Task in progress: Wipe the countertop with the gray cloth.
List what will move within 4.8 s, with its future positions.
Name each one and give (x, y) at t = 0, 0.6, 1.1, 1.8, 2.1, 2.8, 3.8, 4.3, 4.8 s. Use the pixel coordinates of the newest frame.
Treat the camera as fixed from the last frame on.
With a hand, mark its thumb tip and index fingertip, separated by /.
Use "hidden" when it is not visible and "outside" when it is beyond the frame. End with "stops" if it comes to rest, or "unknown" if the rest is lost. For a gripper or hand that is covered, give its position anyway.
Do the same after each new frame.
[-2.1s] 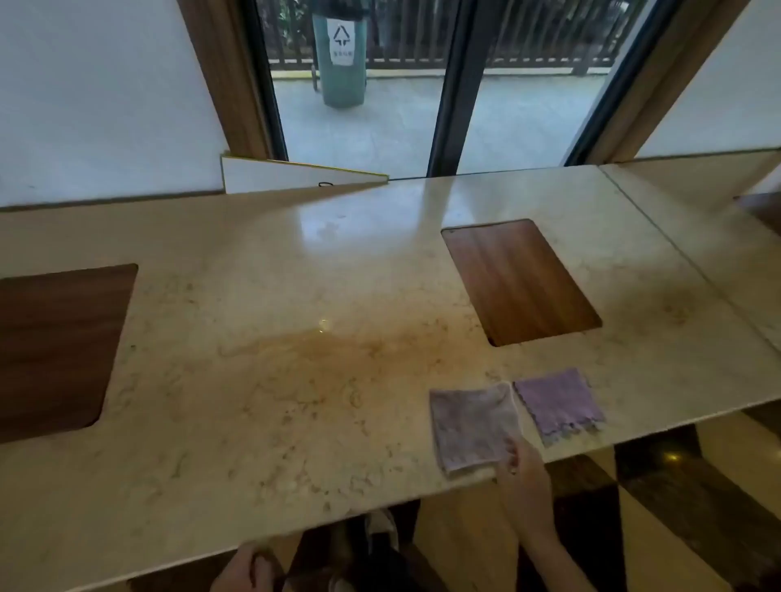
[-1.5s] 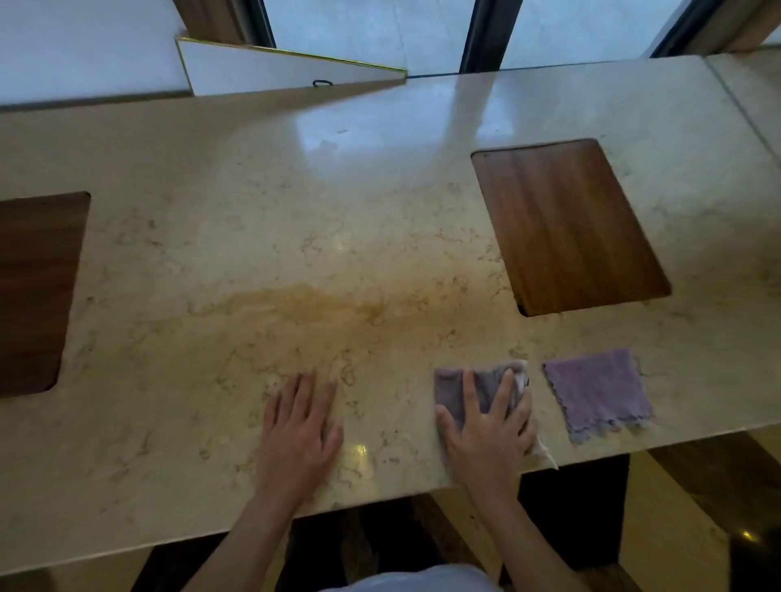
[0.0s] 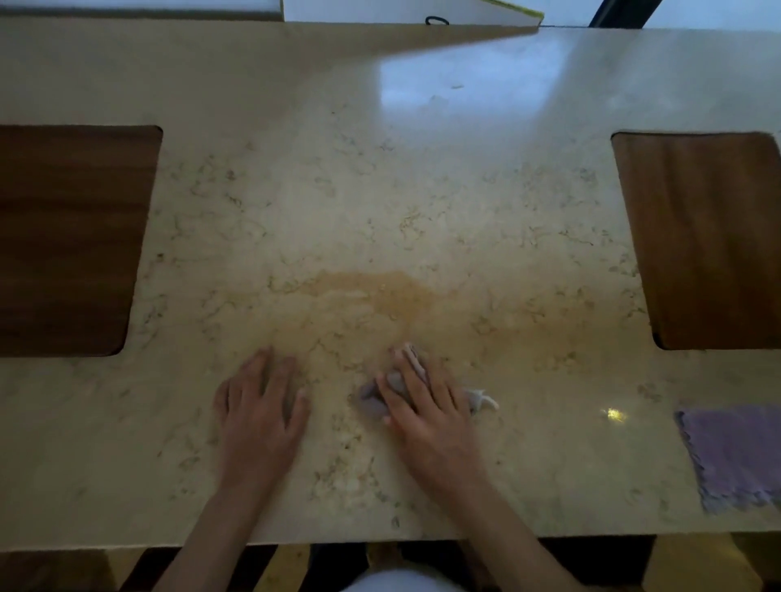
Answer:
gray cloth: (412, 391) (374, 406) (555, 338) (386, 260) (371, 277) (248, 234) (271, 271) (281, 221) (268, 243)
left hand: (297, 392)/(279, 361) (186, 319)/(175, 292) (241, 183)/(250, 154) (238, 182)/(248, 154) (237, 182)/(247, 155) (189, 215)/(202, 186) (189, 216)/(201, 187) (119, 311)/(115, 273) (152, 453)/(134, 417)
right hand: (390, 412)/(386, 376) (366, 425)/(363, 383) (533, 328)/(561, 319) (362, 265)/(377, 238) (351, 284)/(367, 257) (231, 250)/(229, 225) (250, 285)/(244, 260) (260, 234)/(265, 213) (255, 262)/(245, 237)

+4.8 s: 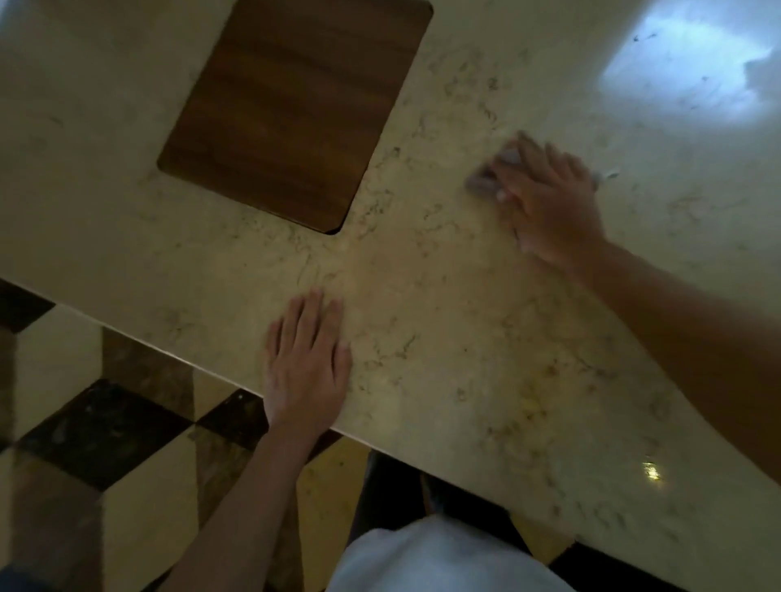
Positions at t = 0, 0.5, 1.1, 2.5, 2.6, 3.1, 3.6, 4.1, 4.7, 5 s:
gray cloth: (519, 175) (451, 355) (568, 381) outside (727, 372) outside outside outside (661, 506) (653, 501)
left hand: (341, 343)/(329, 302) (340, 341)/(327, 303) (462, 382)/(439, 346) (482, 383)/(457, 339) (481, 383)/(456, 341) (660, 441)/(648, 376) (664, 438)/(651, 378) (502, 408)/(482, 356) (584, 427)/(575, 388) (605, 441)/(581, 420)
right hand: (497, 192)/(491, 160) (447, 378)/(421, 357) (561, 403)/(534, 381) outside/(779, 233) (685, 388)/(665, 346) outside outside (774, 466)/outside (696, 448)/(678, 438) (670, 430)/(664, 428)

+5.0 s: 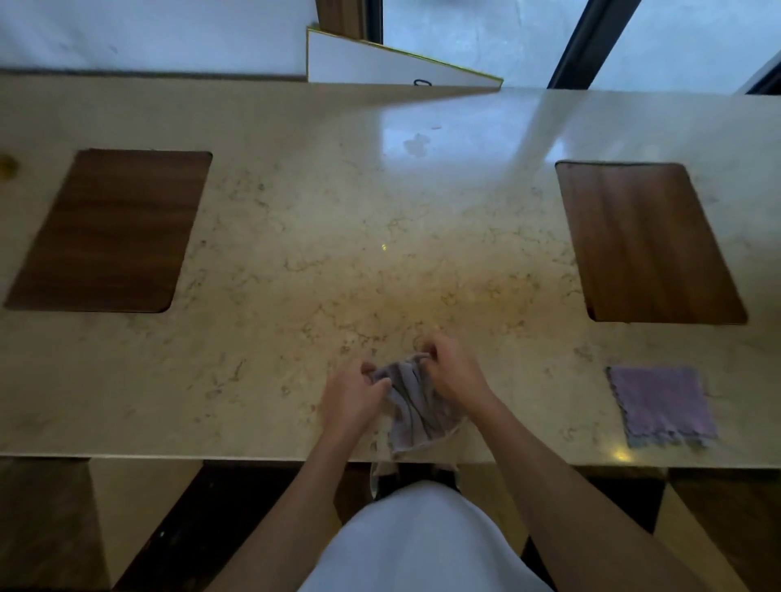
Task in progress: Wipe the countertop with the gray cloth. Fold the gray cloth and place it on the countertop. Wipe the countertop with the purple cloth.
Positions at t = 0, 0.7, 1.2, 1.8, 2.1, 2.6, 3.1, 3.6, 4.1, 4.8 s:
gray cloth: (417, 403) (551, 442) (559, 406) (551, 401) stops
purple cloth: (661, 404) (661, 404) (661, 404) (641, 407) (639, 404) (561, 317) (457, 436) (443, 396) (450, 391) (419, 408)
left hand: (387, 379)/(374, 374) (500, 431)/(510, 424) (519, 372)/(526, 367) (639, 361)/(632, 355) (618, 360)/(616, 360) (528, 332)/(532, 326) (413, 412)/(418, 414) (403, 357)/(399, 353) (233, 366)/(232, 354) (209, 374)/(206, 345)
right hand: (426, 356)/(423, 356) (618, 418)/(620, 418) (603, 360)/(605, 364) (689, 371)/(680, 362) (700, 371)/(699, 368) (631, 319)/(640, 317) (510, 410)/(513, 412) (486, 366)/(486, 354) (415, 378)/(436, 355) (381, 391)/(410, 370)

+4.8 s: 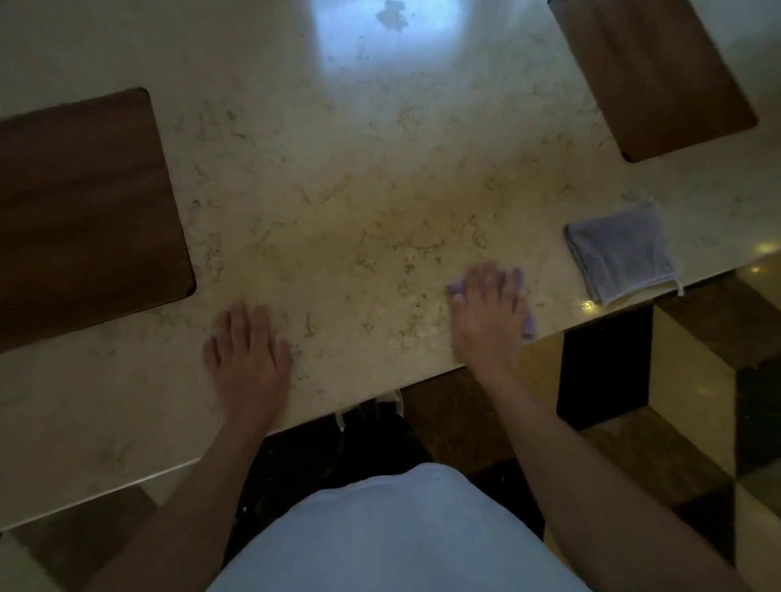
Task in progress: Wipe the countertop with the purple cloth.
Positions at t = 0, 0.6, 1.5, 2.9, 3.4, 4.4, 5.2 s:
purple cloth: (491, 302) (394, 345) (426, 330) (277, 345) (309, 352) (321, 197) (424, 303)
left hand: (279, 340)/(257, 314) (277, 337)/(255, 311) (179, 356)/(169, 321) (185, 365)/(164, 349) (191, 363)/(165, 346) (291, 319)/(254, 311) (292, 316)/(256, 310)
right hand: (465, 294)/(480, 265) (366, 353)/(375, 317) (415, 307)/(432, 284) (281, 384)/(250, 387) (311, 396)/(280, 399) (312, 235)/(286, 221) (442, 335)/(412, 343)

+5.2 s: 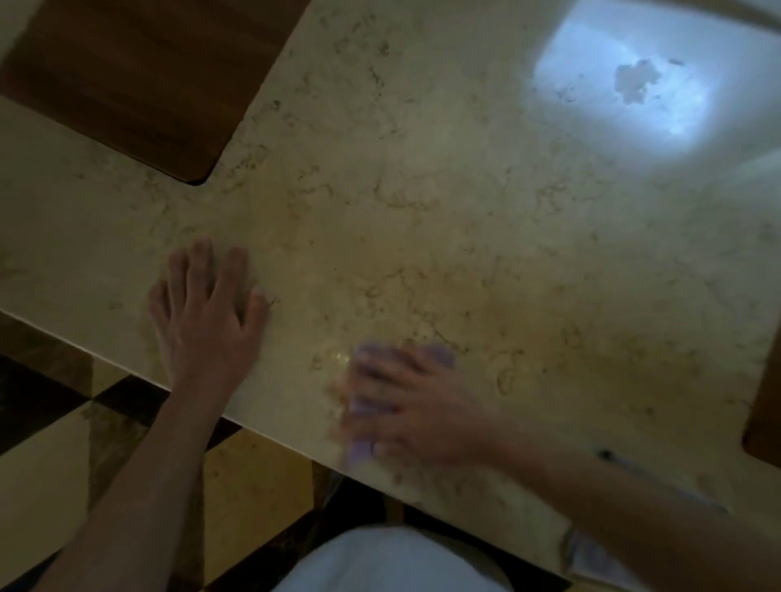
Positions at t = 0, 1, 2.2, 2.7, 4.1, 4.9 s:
purple cloth: (390, 391) (451, 382) (592, 393) (718, 392) (507, 294) (355, 99)
left hand: (257, 288)/(234, 251) (362, 312)/(346, 270) (503, 300)/(496, 258) (565, 341)/(561, 295) (291, 244)/(281, 206) (263, 247)/(272, 236)
right hand: (375, 440)/(342, 418) (436, 428)/(402, 399) (580, 432)/(548, 409) (697, 410)/(677, 366) (469, 287)/(487, 256) (302, 107)/(309, 71)

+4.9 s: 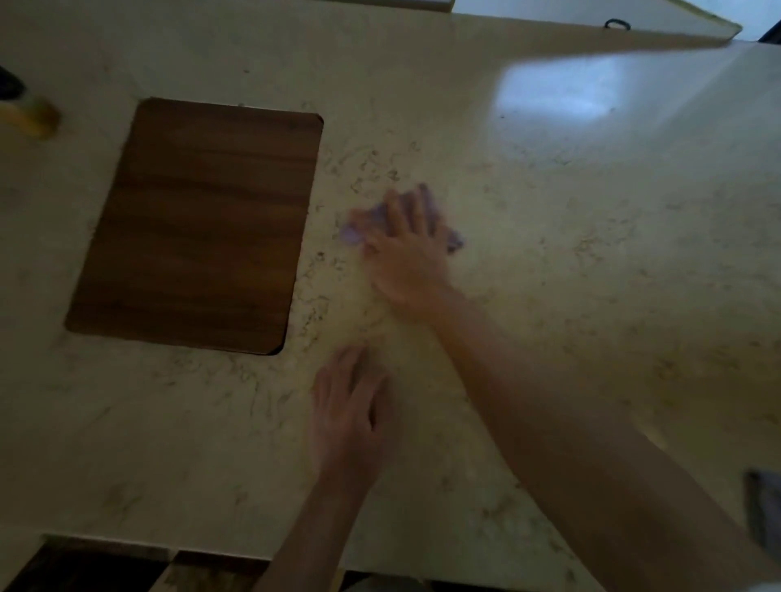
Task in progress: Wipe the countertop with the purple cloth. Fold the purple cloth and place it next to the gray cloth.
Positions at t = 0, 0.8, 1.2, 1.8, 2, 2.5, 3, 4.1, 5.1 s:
purple cloth: (403, 223) (503, 332) (673, 344) (647, 441) (647, 489) (637, 499) (727, 501) outside outside
left hand: (374, 385)/(373, 369) (432, 428)/(421, 385) (512, 403)/(491, 357) (519, 393)/(503, 352) (541, 422)/(519, 387) (590, 474)/(563, 462) (649, 488)/(642, 499) outside outside
right hand: (361, 247)/(354, 213) (468, 353)/(460, 320) (628, 345)/(635, 309) (614, 459)/(611, 413) (623, 499)/(608, 452) (664, 461)/(664, 445) outside outside outside

